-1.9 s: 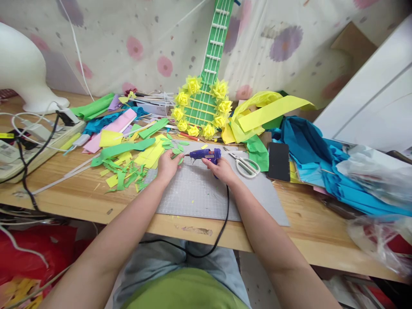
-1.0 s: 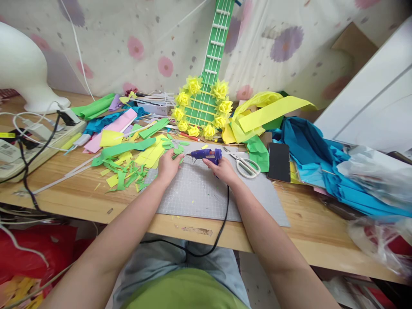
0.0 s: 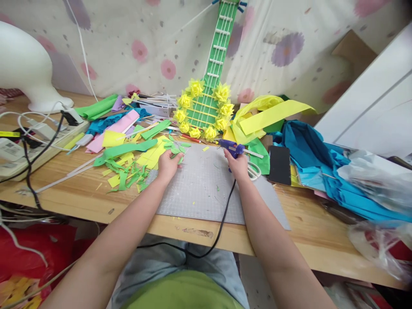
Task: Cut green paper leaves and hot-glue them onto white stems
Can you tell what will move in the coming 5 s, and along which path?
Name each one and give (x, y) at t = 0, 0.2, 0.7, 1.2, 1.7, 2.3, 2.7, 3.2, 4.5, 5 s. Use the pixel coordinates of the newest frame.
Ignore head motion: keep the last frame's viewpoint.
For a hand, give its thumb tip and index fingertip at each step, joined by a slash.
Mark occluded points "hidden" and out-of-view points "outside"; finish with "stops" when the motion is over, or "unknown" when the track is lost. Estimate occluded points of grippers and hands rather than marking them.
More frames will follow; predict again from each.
small green paper leaf sprig: (178, 155) (177, 156) (182, 156) (186, 159) (186, 160) (186, 160) (186, 158) stops
left hand: (183, 153)/(181, 153) (184, 154)/(182, 153) (188, 156)/(186, 155) (192, 157)/(190, 157) (193, 159)/(190, 160) (194, 158)/(190, 159) (194, 158)/(190, 159) (193, 157)/(189, 157) stops
right hand: (224, 149)/(226, 154) (220, 151)/(226, 153) (216, 150)/(217, 150) (198, 154)/(198, 162) stops

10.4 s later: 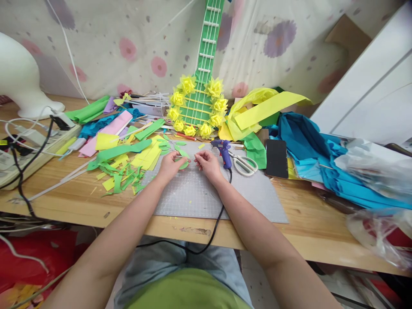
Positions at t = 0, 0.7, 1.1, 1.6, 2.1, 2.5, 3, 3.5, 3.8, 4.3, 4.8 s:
small green paper leaf sprig: (184, 160) (184, 160) (184, 161) (184, 162) (184, 162) (183, 161) (179, 158) (174, 151) (174, 151) (171, 154) (169, 160)
left hand: (190, 157)/(187, 157) (190, 159)/(186, 157) (190, 159)/(186, 157) (191, 159)/(187, 158) (190, 159)/(186, 158) (189, 158)/(184, 157) (184, 154)/(180, 154) (181, 148)/(174, 148) (180, 148)/(174, 149) (178, 150)/(171, 151) (174, 155)/(169, 154)
right hand: (195, 155)/(197, 157) (194, 154)/(196, 156) (195, 154)/(197, 157) (194, 155)/(196, 159) (196, 153)/(195, 157) (202, 150)/(202, 155) (204, 152)/(204, 156) (207, 153)/(206, 158) (207, 155)/(205, 159) (211, 167)/(213, 171) (241, 166)/(243, 161)

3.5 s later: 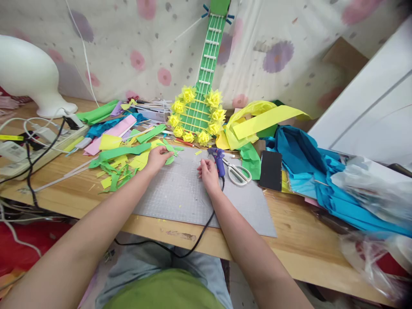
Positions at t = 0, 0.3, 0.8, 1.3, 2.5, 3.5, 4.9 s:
white-handled scissors: (235, 172) (235, 172) (235, 172) (233, 171) (192, 162) (259, 159) (240, 169)
small green paper leaf sprig: (171, 155) (170, 156) (167, 158) (164, 164) (163, 162) (181, 158) (179, 156)
left hand: (176, 153)/(171, 153) (176, 153)/(170, 153) (174, 155)/(168, 155) (169, 160)/(165, 159) (168, 159)/(165, 157) (187, 155)/(182, 155) (161, 138)/(160, 137)
right hand: (202, 160)/(201, 164) (201, 162)/(200, 166) (204, 174)/(205, 178) (235, 175)/(238, 170) (184, 167)/(193, 159) (251, 156)/(255, 162) (235, 169)/(241, 170)

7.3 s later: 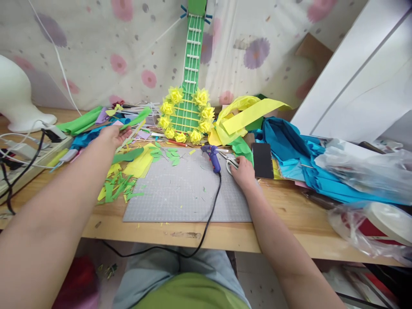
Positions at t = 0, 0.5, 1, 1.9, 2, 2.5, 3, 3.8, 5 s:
white-handled scissors: (230, 162) (231, 166) (231, 166) (231, 166) (231, 166) (231, 166) (222, 157) (246, 149) (168, 172)
wide green paper strip: (136, 119) (118, 116) (131, 121) (152, 165) (151, 165) (148, 171) (146, 167) (137, 161) (141, 168)
thin yellow paper strip: (137, 130) (127, 126) (158, 150) (176, 157) (175, 157) (171, 159) (175, 167) (166, 160) (153, 152)
thin white stem: hidden hidden hidden (200, 192) (198, 193) (194, 192) (183, 181) (181, 175) hidden
left hand: (122, 128)/(125, 126) (107, 128)/(108, 126) (138, 133)/(138, 128) (169, 158)/(167, 160) (169, 159)/(167, 161) (167, 155)/(166, 157) (159, 150)/(156, 149) (151, 149)/(151, 150) (147, 153)/(146, 153)
right hand: (233, 166)/(235, 161) (249, 144)/(250, 139) (145, 130)/(144, 132) (172, 159)/(179, 162) (172, 160)/(179, 162) (169, 162)/(171, 165) (217, 168)/(218, 170) (243, 150)/(249, 154) (161, 174)/(172, 183)

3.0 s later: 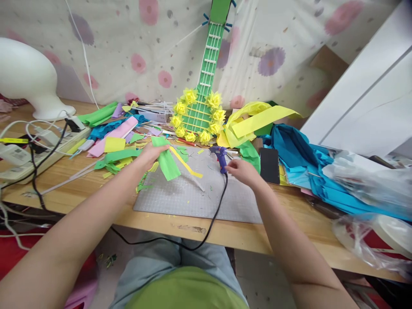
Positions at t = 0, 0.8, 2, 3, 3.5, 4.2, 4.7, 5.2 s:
white-handled scissors: (231, 158) (255, 152) (181, 167) (172, 168) (166, 171) (246, 167) (244, 169) (242, 170)
wide green paper strip: (166, 159) (158, 152) (161, 160) (158, 161) (149, 163) (167, 157) (179, 160) (189, 164)
thin yellow paper strip: (185, 163) (177, 156) (166, 148) (166, 154) (159, 150) hidden hidden (175, 170)
thin white stem: (192, 178) (190, 171) hidden hidden hidden (188, 178) (193, 180) (181, 175)
left hand: (172, 146)/(168, 145) (164, 144)/(163, 145) (160, 148)/(159, 148) (157, 151)/(157, 149) (144, 154)/(145, 153) (172, 144)/(168, 143) (187, 150)/(182, 147) (168, 169)/(169, 162)
right hand: (225, 168)/(226, 170) (252, 153)/(257, 157) (173, 168)/(182, 178) (162, 169)/(173, 178) (157, 171)/(167, 180) (243, 168)/(252, 170) (213, 151)/(216, 148) (193, 168)/(196, 167)

